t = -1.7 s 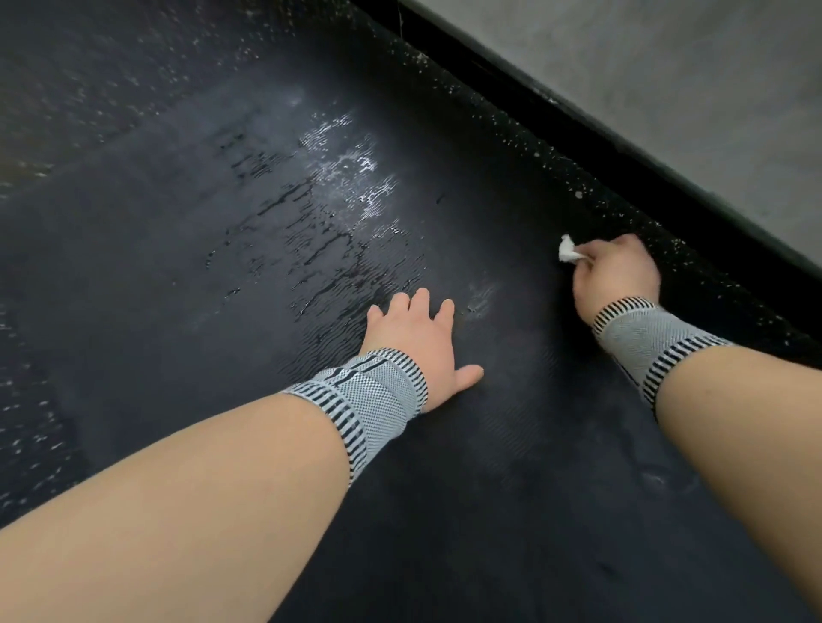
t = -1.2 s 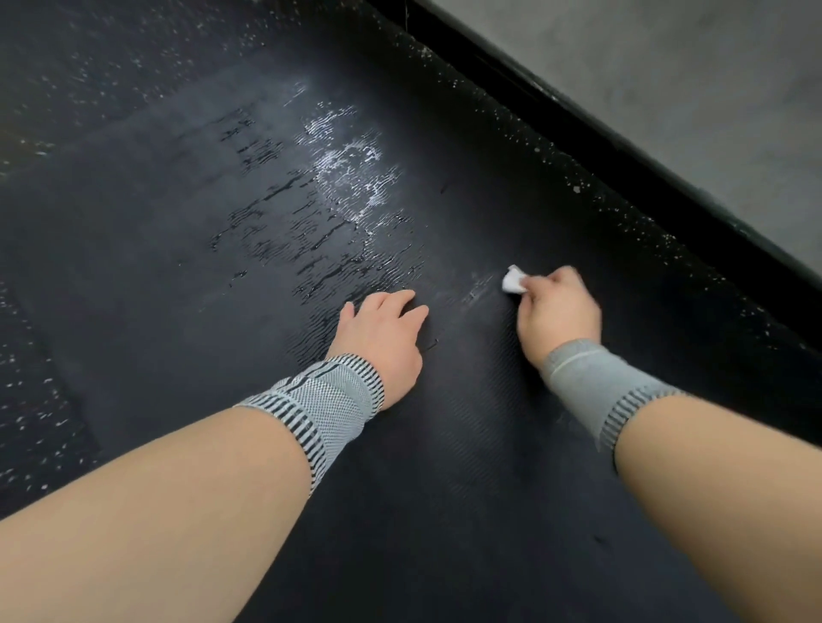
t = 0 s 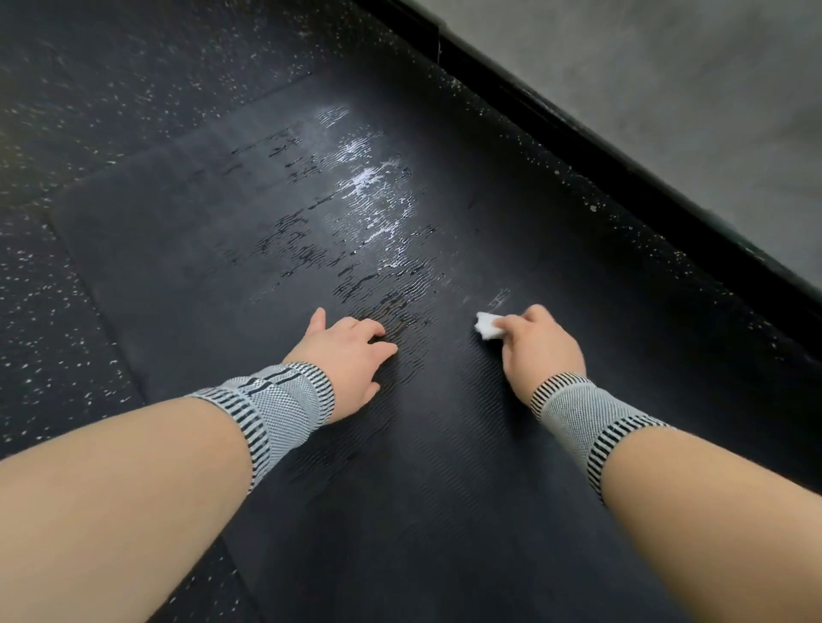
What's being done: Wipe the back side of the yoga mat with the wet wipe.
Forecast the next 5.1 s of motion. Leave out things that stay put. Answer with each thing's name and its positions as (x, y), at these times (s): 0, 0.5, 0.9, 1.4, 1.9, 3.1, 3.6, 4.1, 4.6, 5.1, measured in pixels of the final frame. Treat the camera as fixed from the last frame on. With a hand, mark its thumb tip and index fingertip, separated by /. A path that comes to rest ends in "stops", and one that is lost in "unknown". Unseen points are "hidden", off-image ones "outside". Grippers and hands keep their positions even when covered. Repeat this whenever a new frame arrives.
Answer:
folded white wet wipe: (488, 326) (469, 342) (407, 382) (361, 419) (342, 430) (209, 495) (260, 442) (365, 366) (439, 321) (452, 312)
left hand: (384, 376)/(396, 335) (324, 399)/(318, 355) (266, 420)/(253, 374) (239, 441)/(227, 391) (226, 442)/(225, 394) (181, 441)/(197, 391) (219, 420)/(234, 370) (294, 391)/(302, 344) (352, 365)/(355, 321) (394, 349)/(388, 300)
right hand: (505, 334)/(495, 319) (482, 354)/(480, 343) (418, 390)/(419, 379) (371, 438)/(377, 428) (348, 447)/(355, 437) (228, 506)/(222, 489) (278, 448)/(270, 435) (383, 379)/(369, 366) (455, 335)/(448, 320) (464, 330)/(456, 311)

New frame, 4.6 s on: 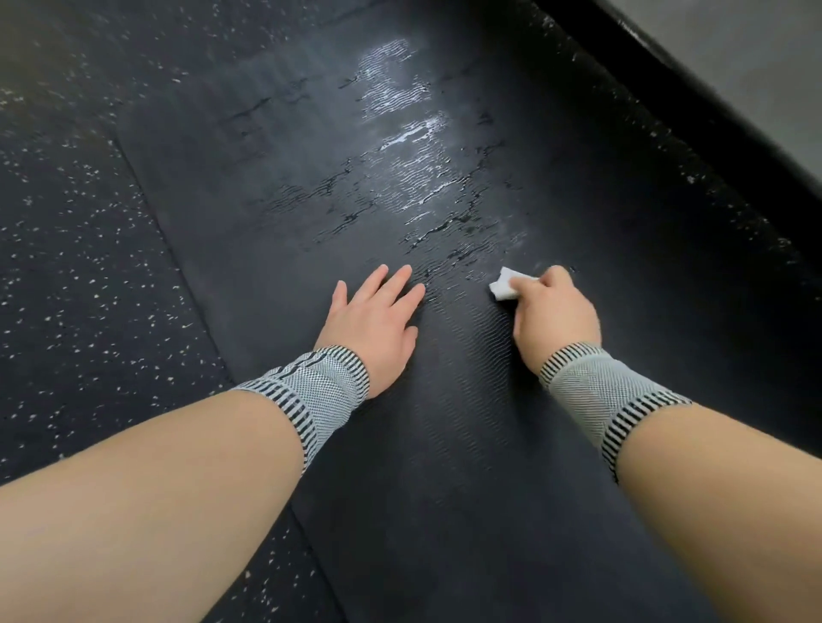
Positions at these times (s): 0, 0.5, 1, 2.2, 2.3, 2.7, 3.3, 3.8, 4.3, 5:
folded white wet wipe: (507, 284) (523, 276) (548, 266) (685, 180) (634, 189) (627, 182) (599, 188) (618, 182) (575, 202) (567, 212)
left hand: (414, 318)/(420, 274) (459, 307)/(456, 256) (524, 280)/(515, 223) (551, 279)/(522, 222) (551, 279)/(522, 222) (551, 277)/(523, 222) (551, 277)/(526, 223) (550, 276)/(526, 218) (551, 276)/(526, 220) (517, 263)/(486, 215)
right hand: (524, 301)/(516, 284) (535, 297)/(526, 276) (562, 278)/(553, 270) (698, 194)/(696, 190) (646, 200)/(640, 196) (639, 190)/(640, 191) (612, 192)/(610, 188) (630, 187)/(628, 185) (584, 208)/(583, 209) (571, 218)/(571, 220)

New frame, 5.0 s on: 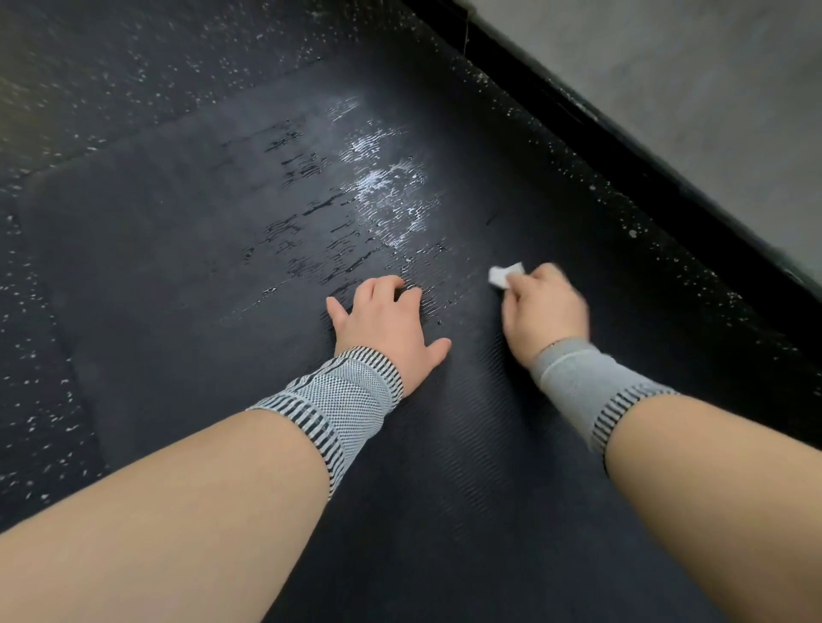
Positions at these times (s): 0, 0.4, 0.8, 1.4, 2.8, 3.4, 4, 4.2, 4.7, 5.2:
folded white wet wipe: (503, 275) (479, 297) (460, 313) (445, 315) (412, 325) (415, 319) (314, 382) (400, 344) (371, 364) (323, 387)
left hand: (450, 335)/(417, 281) (447, 362)/(415, 284) (418, 355)/(387, 289) (396, 406)/(367, 305) (332, 445)/(325, 327) (329, 447)/(320, 329) (224, 487)/(273, 367) (223, 487)/(274, 369) (174, 478)/(159, 399) (134, 497)/(145, 427)
right hand: (507, 283)/(510, 282) (484, 309)/(482, 299) (463, 329)/(466, 318) (459, 333)/(452, 323) (411, 338)/(418, 333) (419, 329)/(424, 323) (312, 394)/(323, 390) (403, 353)/(405, 345) (374, 375)/(377, 361) (323, 400)/(331, 386)

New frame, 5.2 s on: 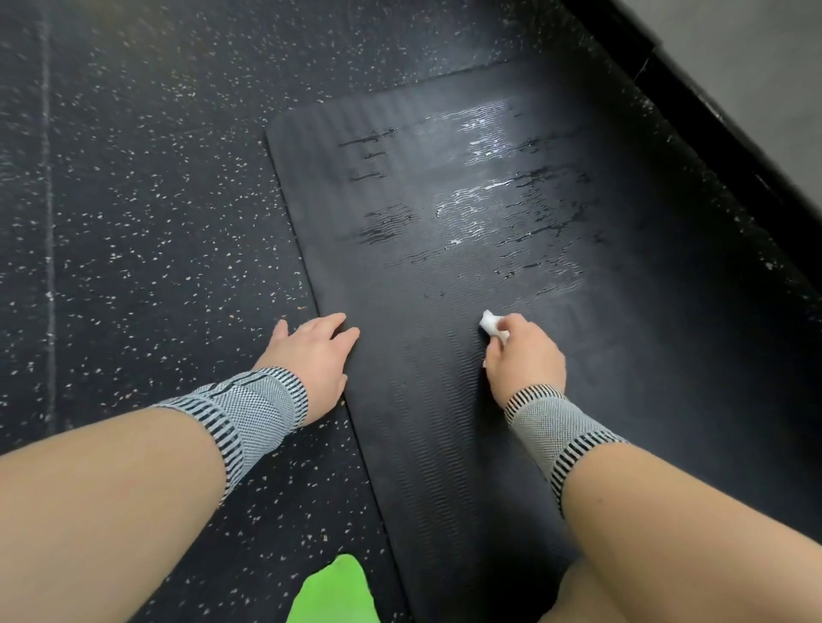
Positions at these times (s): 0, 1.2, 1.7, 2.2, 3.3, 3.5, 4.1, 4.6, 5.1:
folded white wet wipe: (492, 325) (333, 347) (336, 336) (378, 318) (573, 263) (537, 280) (658, 235) (641, 236) (700, 219)
left hand: (345, 368)/(353, 320) (289, 354)/(327, 307) (296, 348)/(331, 300) (347, 330)/(362, 288) (488, 296)/(488, 254) (511, 289)/(513, 240) (572, 298)/(564, 232) (585, 271)/(566, 227) (593, 274)/(592, 202)
right hand: (495, 334)/(495, 327) (351, 363)/(344, 347) (356, 349)/(351, 339) (398, 329)/(390, 317) (580, 272)/(575, 267) (547, 294)/(535, 285) (670, 242)/(662, 236) (653, 247)/(647, 242) (712, 222)/(706, 220)

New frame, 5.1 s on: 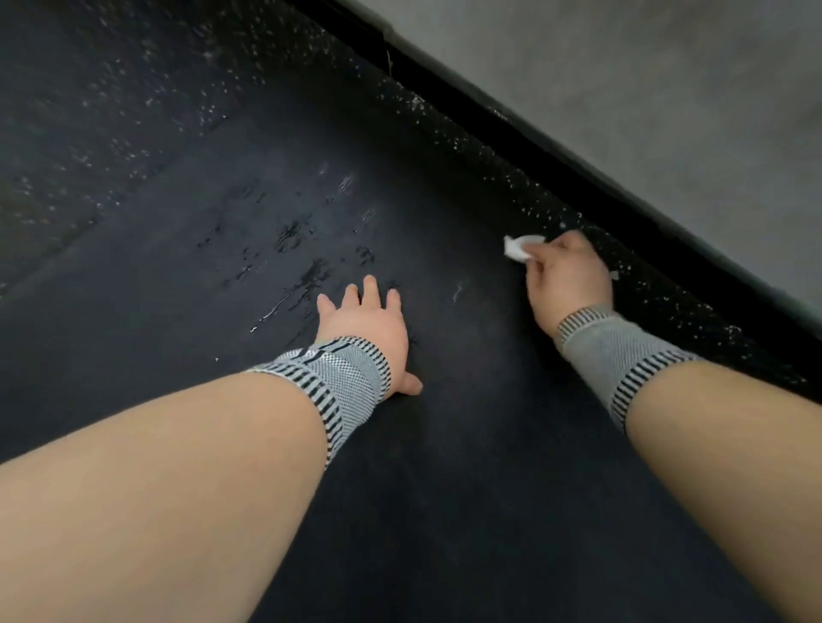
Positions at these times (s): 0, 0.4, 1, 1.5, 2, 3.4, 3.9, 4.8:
folded white wet wipe: (520, 247) (520, 226) (452, 288) (461, 276) (429, 321) (304, 457) (242, 517) (129, 613)
left hand: (421, 384)/(391, 279) (419, 382)/(390, 282) (422, 380)/(392, 280) (406, 388)/(391, 288) (294, 483)/(287, 382) (196, 560)/(209, 462) (169, 590)/(187, 486) (109, 611)/(123, 520)
right hand: (532, 252)/(529, 241) (532, 236)/(532, 228) (470, 301)/(463, 295) (473, 280)/(469, 266) (440, 331)/(442, 316) (312, 473)/(299, 447) (249, 535)/(235, 505) outside/(135, 611)

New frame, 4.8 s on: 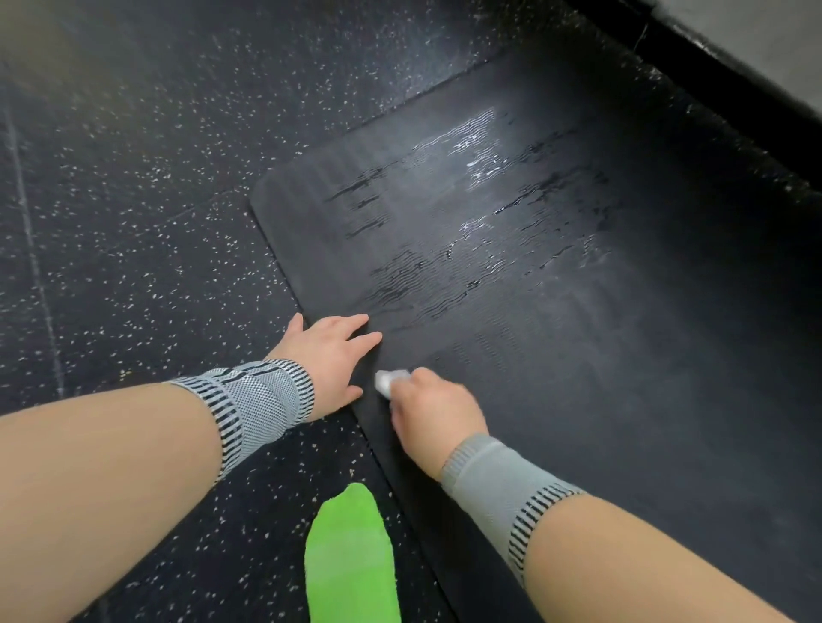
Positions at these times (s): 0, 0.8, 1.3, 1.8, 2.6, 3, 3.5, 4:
folded white wet wipe: (389, 382) (388, 369) (372, 367) (359, 367) (420, 308) (482, 281) (515, 266) (545, 258)
left hand: (364, 382)/(378, 324) (307, 373)/(349, 323) (311, 375)/(350, 322) (319, 365)/(360, 310) (309, 359)/(349, 307) (350, 342)/(386, 295) (394, 319)/(422, 280) (460, 276)/(479, 243)
right hand: (392, 403)/(391, 383) (395, 380)/(393, 363) (383, 382)/(368, 362) (376, 381)/(362, 362) (432, 324)/(430, 306) (497, 294)/(487, 282) (529, 277)/(522, 264) (559, 265)/(553, 256)

